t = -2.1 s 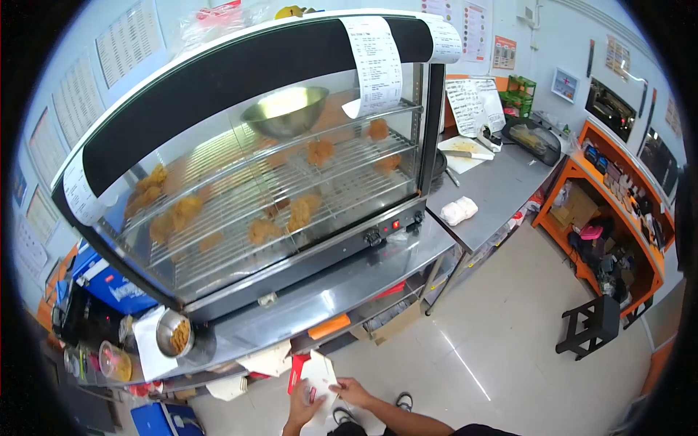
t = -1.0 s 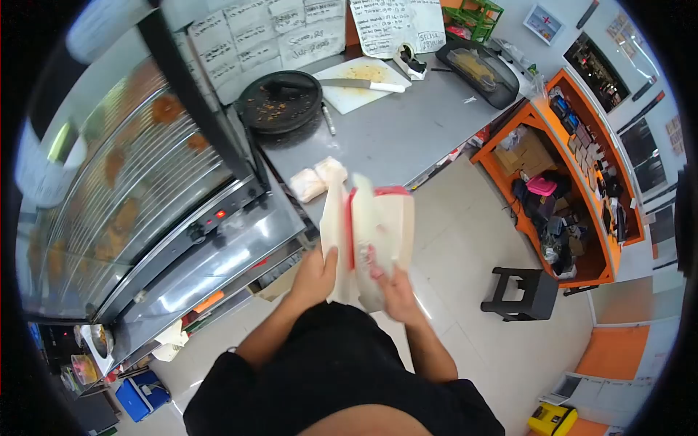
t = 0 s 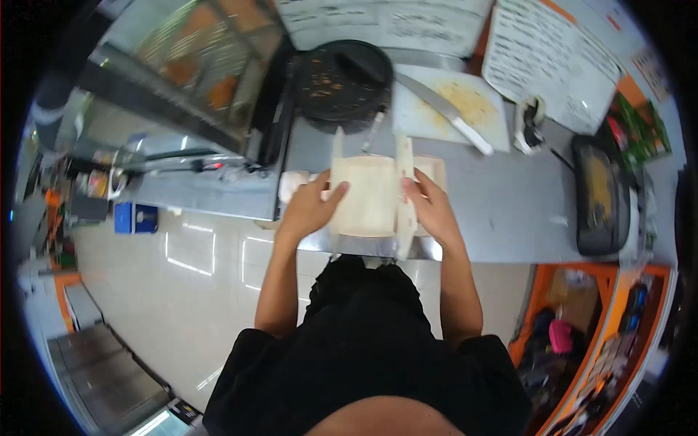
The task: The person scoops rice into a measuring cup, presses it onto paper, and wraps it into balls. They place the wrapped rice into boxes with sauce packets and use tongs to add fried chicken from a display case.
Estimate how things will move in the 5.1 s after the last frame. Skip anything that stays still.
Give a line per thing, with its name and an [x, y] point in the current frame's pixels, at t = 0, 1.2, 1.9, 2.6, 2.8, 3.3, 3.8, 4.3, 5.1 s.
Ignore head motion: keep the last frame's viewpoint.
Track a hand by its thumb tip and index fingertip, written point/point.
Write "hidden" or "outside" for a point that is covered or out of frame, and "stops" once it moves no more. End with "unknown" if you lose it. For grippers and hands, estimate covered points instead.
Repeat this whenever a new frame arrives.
red and white takeaway box: [362, 196] [352, 181] stops
red and white takeaway box: [420, 194] [400, 187] [400, 187] [414, 196] [413, 191] [412, 187] [393, 190] stops
paper-wrapped rice ball: hidden [286, 245] [344, 196] [356, 184] [356, 184] [356, 184] hidden hidden hidden
paper-wrapped rice ball: [292, 186] [293, 193] [270, 199] [418, 193] [412, 195] hidden hidden hidden hidden
left hand: [347, 185]/[339, 172] [288, 209]/[294, 175] [275, 215]/[268, 177] [409, 217]/[434, 186] [403, 211]/[430, 185] [413, 210]/[425, 193] [197, 314]/[226, 321] [151, 305]/[177, 312] [171, 279]/[187, 287]
right hand: [407, 179]/[410, 171] [262, 263]/[252, 224] [326, 207]/[327, 176] [437, 223]/[438, 211] [434, 222]/[438, 209] [422, 220]/[429, 211] [442, 215]/[451, 212] [133, 264]/[132, 253] [134, 258]/[142, 268]

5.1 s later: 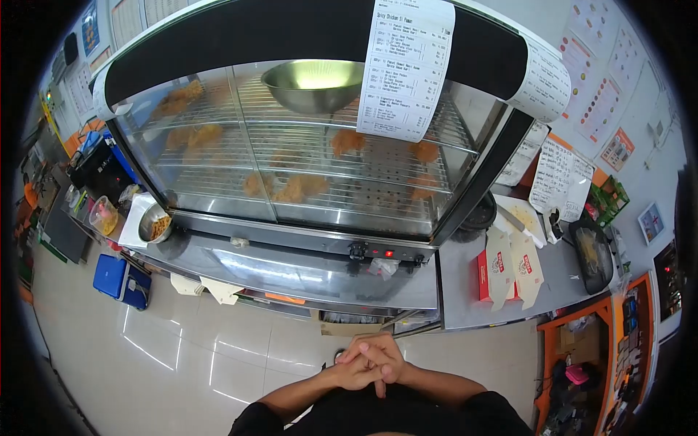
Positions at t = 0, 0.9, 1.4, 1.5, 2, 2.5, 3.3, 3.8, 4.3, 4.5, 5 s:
left hand: [378, 372]/[381, 381] [374, 344]/[372, 337] [392, 372]/[396, 348] [394, 377]/[398, 353] [391, 384]/[393, 355] [392, 386]/[392, 350] [394, 88]/[374, 45] [392, 88]/[368, 50] [390, 97]/[355, 57] [390, 108]/[351, 69] [527, 373]/[540, 338]
right hand: [361, 344]/[347, 362] [365, 330]/[355, 314] [358, 354]/[355, 359] [359, 356]/[361, 364] [350, 358]/[359, 372] [352, 350]/[357, 365] [380, 339]/[375, 323] [385, 335]/[380, 320] [384, 335]/[378, 323] [389, 337]/[383, 325] [556, 337]/[542, 311]

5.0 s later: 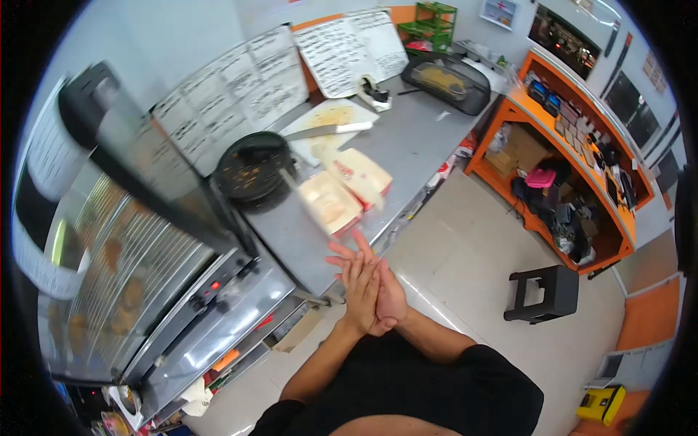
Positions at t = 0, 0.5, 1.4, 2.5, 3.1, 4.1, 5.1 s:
green sauce packet: hidden hidden hidden [471, 77] [414, 190] [334, 211] hidden
green sauce packet: hidden hidden hidden [480, 61] [389, 153] [373, 179] [373, 179]
left hand: [393, 318]/[373, 268] [426, 150]/[445, 154] [443, 71]/[443, 75] [476, 85]/[465, 78] [414, 192]/[406, 197] [340, 209]/[331, 207] [345, 204]/[328, 203]
right hand: [386, 259]/[354, 232] [436, 179]/[428, 158] [417, 28]/[417, 27] [473, 69]/[464, 71] [386, 156]/[383, 155] [350, 166]/[344, 166] [356, 178]/[351, 176]

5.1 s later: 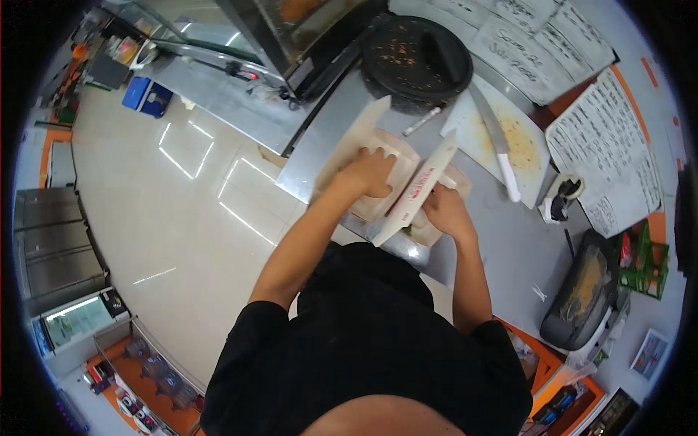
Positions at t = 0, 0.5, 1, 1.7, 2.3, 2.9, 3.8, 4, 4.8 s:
black tongs: hidden hidden hidden [197, 105] [187, 42] [220, 31] [150, 153] [293, 302] [471, 237]
piece of fried chicken: hidden hidden [285, 7] [285, 7] [285, 7] [270, 29] [216, 80] [396, 167] [440, 181]
left hand: [386, 191]/[386, 167] [342, 220]/[351, 191] [172, 28]/[176, 22] [164, 39]/[165, 20] [169, 29]/[162, 21] [172, 30]/[163, 19] [171, 65]/[164, 47] [214, 154]/[215, 142] [396, 224]/[414, 207]
right hand: [423, 199]/[429, 190] [393, 74]/[396, 77] [319, 39]/[318, 49] [171, 148]/[183, 139] [180, 65]/[187, 38] [217, 43]/[223, 20] [126, 245]/[116, 218] [237, 384]/[235, 378] [474, 278]/[483, 254]

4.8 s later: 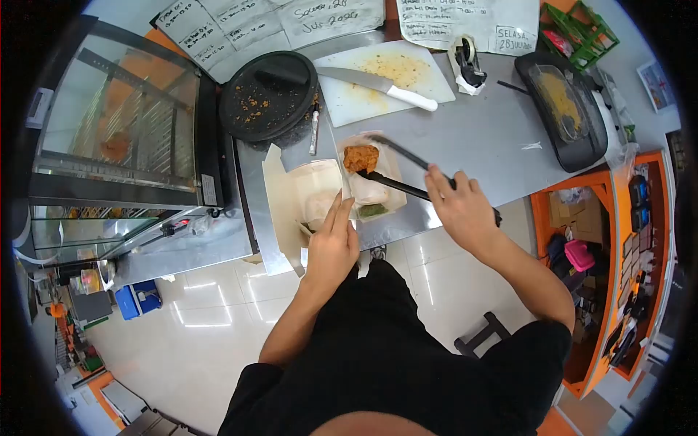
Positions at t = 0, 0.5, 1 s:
black tongs: [414, 174] [369, 234] [106, 254]
left hand: [351, 224]/[350, 201] [213, 290]/[205, 289] [126, 226]/[101, 234]
right hand: [451, 198]/[437, 175] [448, 292]/[426, 238] [131, 284]/[107, 264]

